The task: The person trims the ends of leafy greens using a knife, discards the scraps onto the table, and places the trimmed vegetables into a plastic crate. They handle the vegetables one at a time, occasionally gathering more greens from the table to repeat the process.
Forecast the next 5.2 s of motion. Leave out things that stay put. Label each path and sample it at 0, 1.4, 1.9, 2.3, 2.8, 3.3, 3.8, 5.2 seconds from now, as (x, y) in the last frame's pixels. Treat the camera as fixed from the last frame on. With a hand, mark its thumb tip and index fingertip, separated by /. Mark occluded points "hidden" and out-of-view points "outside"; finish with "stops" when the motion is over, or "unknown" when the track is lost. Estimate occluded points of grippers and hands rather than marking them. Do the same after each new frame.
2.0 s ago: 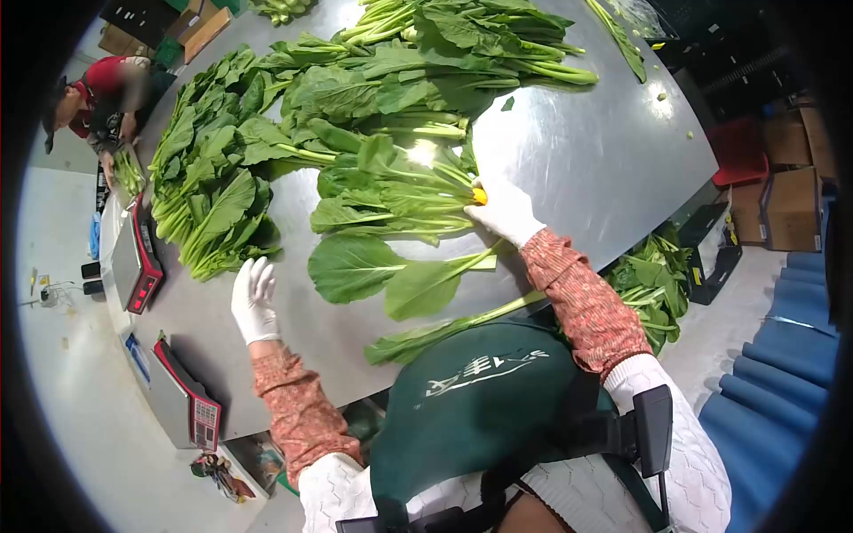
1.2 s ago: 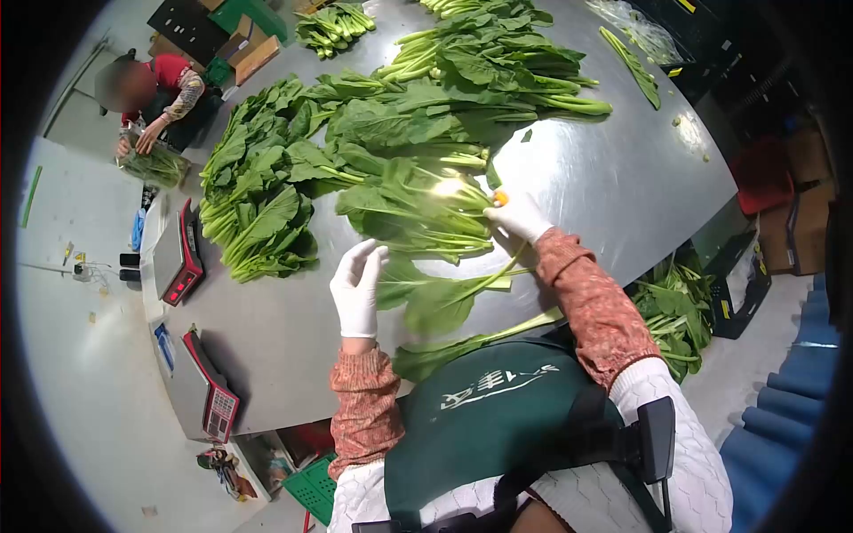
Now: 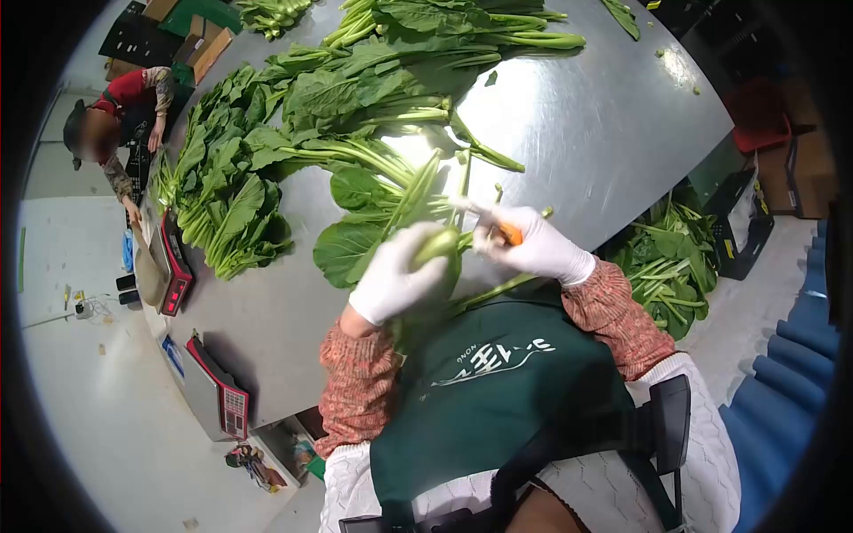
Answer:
orange utility knife: (509, 233) (478, 201) (486, 230) (506, 236) (499, 245) (500, 233) (169, 291) (429, 132)
leafy green plant: (426, 260) (397, 246) (366, 261) (297, 280) (299, 288) (292, 313) hidden (282, 322)
left hand: (439, 261)/(442, 233) (404, 235)/(397, 206) (370, 254)/(361, 229) (309, 268)/(294, 258) (307, 272)/(297, 272) (301, 300)/(293, 298) (300, 315)/(289, 310) (294, 297)/(283, 297)
right hand: (481, 247)/(453, 207) (444, 206)/(441, 192) (469, 236)/(476, 238) (490, 246)/(493, 246) (487, 252)/(487, 240) (484, 253)/(478, 240) (218, 422)/(181, 408) (404, 148)/(419, 145)

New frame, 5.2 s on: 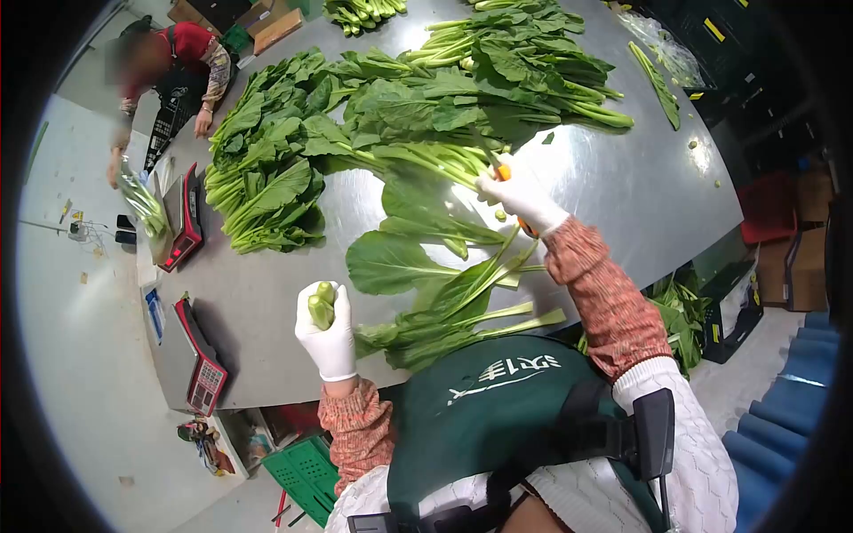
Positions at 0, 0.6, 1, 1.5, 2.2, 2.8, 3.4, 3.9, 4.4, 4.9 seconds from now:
orange utility knife: (503, 173) (560, 251) (526, 275) (550, 266) (522, 240) (512, 247) (511, 258) (472, 278) (515, 268) (493, 213)
leafy green plant: (321, 309) (465, 284) (450, 281) (398, 285) (305, 311) (315, 293) (318, 281) (323, 279) (288, 263) (271, 208)
leafy green plant: (424, 163) (462, 262) (451, 284) (425, 308) (332, 276) (340, 259) (349, 250) (349, 241) (302, 239) (282, 192)
left hand: (340, 288)/(330, 284) (484, 277)/(483, 250) (486, 293)/(478, 272) (431, 283)/(424, 255) (224, 293)/(235, 264) (245, 277)/(255, 259) (262, 282)/(272, 269) (268, 286)/(279, 274) (237, 273)/(245, 265) (285, 205)/(277, 194)
right hand: (479, 181)/(489, 182) (532, 258)/(534, 232) (525, 268)/(527, 250) (523, 264)/(510, 260) (496, 239)/(486, 235) (487, 250)/(478, 248) (487, 259)/(477, 257) (438, 292)/(433, 271) (488, 269)/(481, 262) (468, 211)/(465, 208)

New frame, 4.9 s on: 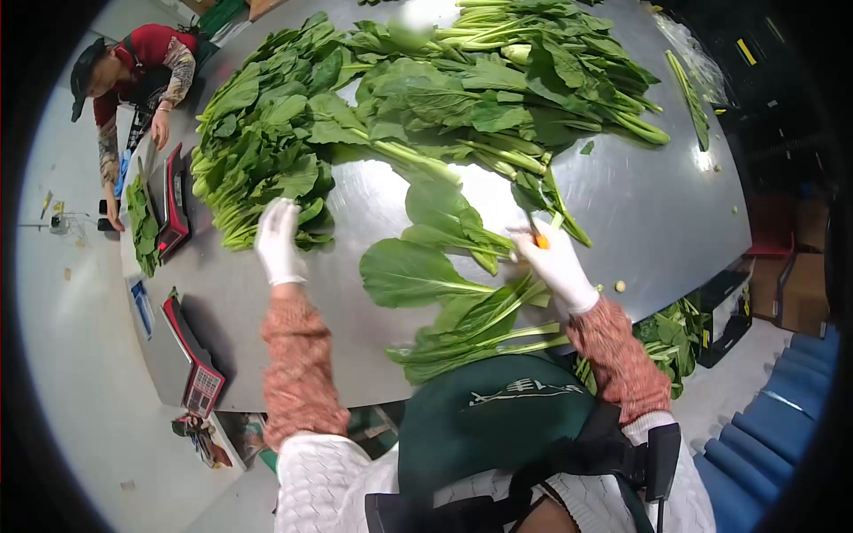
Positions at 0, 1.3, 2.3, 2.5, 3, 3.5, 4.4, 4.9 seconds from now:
orange utility knife: (541, 241) (619, 261) (581, 333) (564, 360) (551, 372) (539, 356) (508, 262) (546, 285)
large leafy green plant: (386, 147) (428, 207) (500, 315) (500, 348) (497, 381) (483, 355) (347, 340) (371, 333)
small leafy green plant: (456, 229) (456, 229) (456, 229) (456, 229) (456, 229) (456, 229) (457, 222) (416, 248)
left hand: (291, 210)/(280, 195) (538, 274)/(573, 244) (522, 340)/(519, 309) (520, 370)/(520, 331) (514, 413)/(537, 364) (503, 375)/(511, 349) (377, 336)/(365, 324) (465, 323)/(488, 301)
right hand: (515, 237)/(509, 230) (593, 261)/(583, 272) (557, 337)/(549, 311) (540, 372)/(534, 353) (538, 395)/(518, 373) (535, 370)/(532, 351) (497, 279)/(506, 262) (519, 284)/(509, 266)

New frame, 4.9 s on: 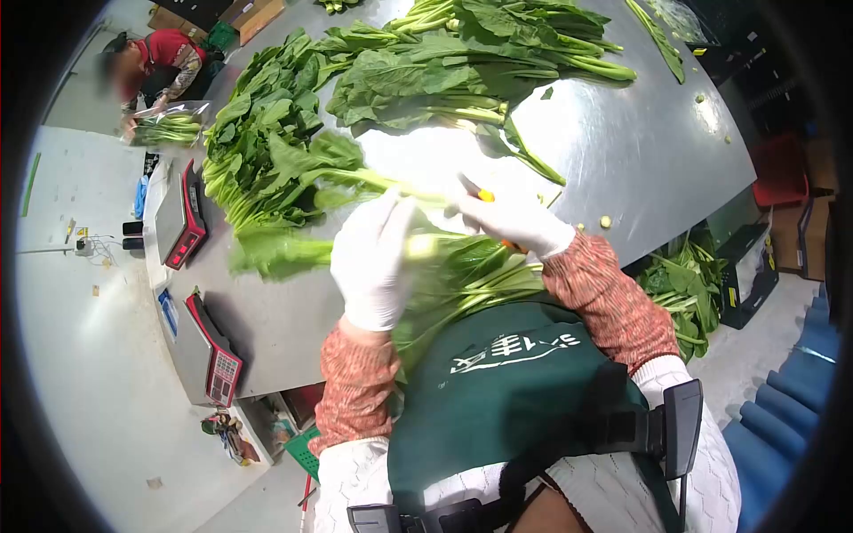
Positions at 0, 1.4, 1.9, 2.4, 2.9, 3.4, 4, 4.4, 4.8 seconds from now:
orange utility knife: (485, 199) (552, 196) (521, 215) (516, 218) (504, 215) (519, 147) (446, 288) (532, 237) (685, 290)
large leafy green plant: (320, 251) (291, 253) (281, 261) (250, 205) (250, 202) (259, 205) hidden hidden hidden
small leafy green plant: (353, 176) (293, 264) (288, 249) (253, 193) (255, 192) (263, 195) hidden hidden hidden
bunch of loose leaves: (453, 277) (453, 277) (453, 277) (453, 277) (453, 277) (456, 270) (448, 247) (514, 209) (689, 261)
left hand: (402, 235)/(408, 203) (284, 235)/(275, 223) (218, 276)/(227, 266) (198, 217)/(199, 206) (193, 223)/(198, 212) (409, 343)/(396, 273) (401, 300)/(397, 281) (399, 283)/(370, 263) (408, 271)/(392, 251)
right hand: (452, 197)/(447, 187) (548, 200)/(543, 185) (507, 221)/(506, 204) (504, 224)/(504, 206) (491, 220)/(489, 203) (494, 150)/(511, 133) (448, 312)/(428, 253) (533, 247)/(540, 225) (676, 290)/(685, 296)

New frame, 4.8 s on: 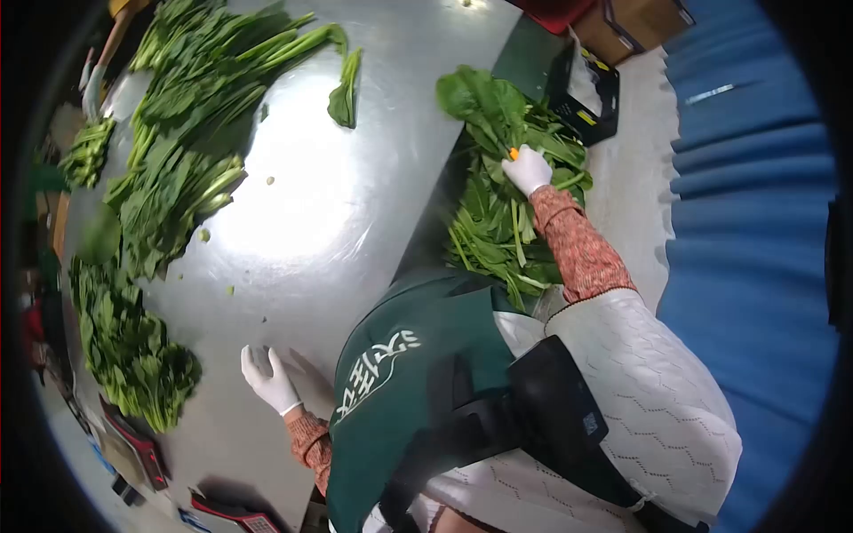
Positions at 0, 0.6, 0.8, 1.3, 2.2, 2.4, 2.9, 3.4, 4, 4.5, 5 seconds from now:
orange utility knife: (514, 155) (466, 85) (323, 80) (198, 118) (335, 154) (308, 164) (285, 189) (273, 182) (290, 159) (333, 34) (430, 36)
leafy green plant: hidden hidden hidden (162, 111) (266, 179) (259, 179) (227, 215) (220, 202) (205, 180) (152, 230) (159, 155)
left hand: (269, 352)/(247, 347) (267, 325)/(242, 316) (250, 289)/(223, 277) (224, 231)/(203, 220) (285, 181)/(271, 175) (284, 201)/(271, 188) (285, 232)/(267, 211) (266, 226)/(269, 216) (235, 202)/(233, 195) (151, 236)/(153, 230) (247, 168)/(237, 139)
right hand: (504, 162)/(520, 158) (446, 82)/(449, 72) (304, 91)/(305, 72) (200, 119)/(196, 112) (330, 159)/(317, 144) (306, 168)/(290, 154) (269, 226)/(255, 212) (265, 202)/(266, 187) (285, 172)/(294, 167) (329, 46)/(323, 38) (396, 40)/(402, 64)

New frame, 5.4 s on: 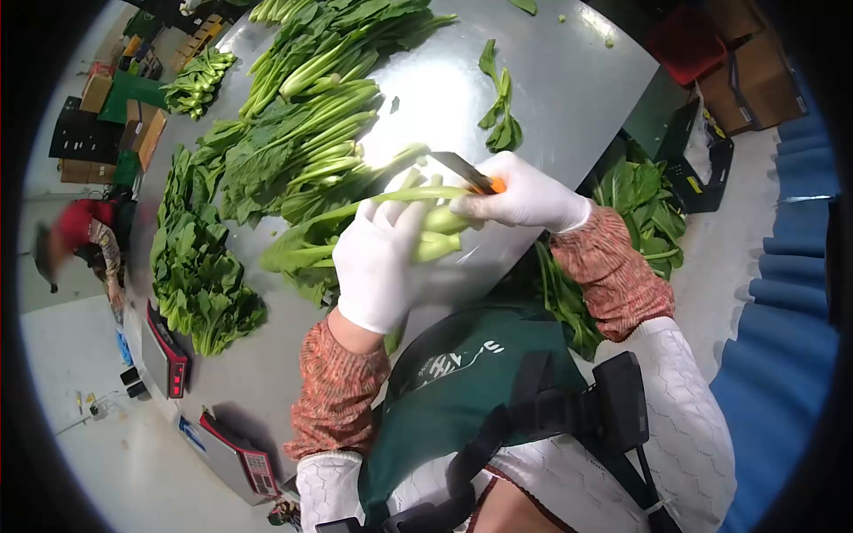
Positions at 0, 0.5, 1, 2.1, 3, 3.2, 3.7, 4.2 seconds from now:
orange utility knife: (492, 185) (439, 229) (418, 231) (425, 144) (386, 180) (373, 207) (408, 268) (405, 268)
leafy green plant: (407, 249) (364, 263) (342, 270) (244, 339) (178, 309) hidden hidden hidden
long leafy green plant: (380, 220) (382, 237) (371, 249) (266, 307) (211, 286) stops
leafy green plant: hidden (344, 188) (344, 188) (350, 176) (286, 213) (281, 239) (351, 294) (352, 291)
left hand: (434, 248)/(424, 203) (392, 254)/(370, 231) (362, 256)/(344, 232) (215, 376)/(216, 368) (246, 307)/(226, 296) (304, 294)/(288, 276) (359, 289)/(349, 276) (364, 291)/(357, 277)
right hand: (454, 202)/(455, 209) (429, 230)/(418, 214) (386, 242)/(393, 237) (422, 154)/(415, 139) (361, 184)/(367, 191) (347, 218)/(357, 221) (392, 268)/(383, 251) (395, 273)/(382, 252)

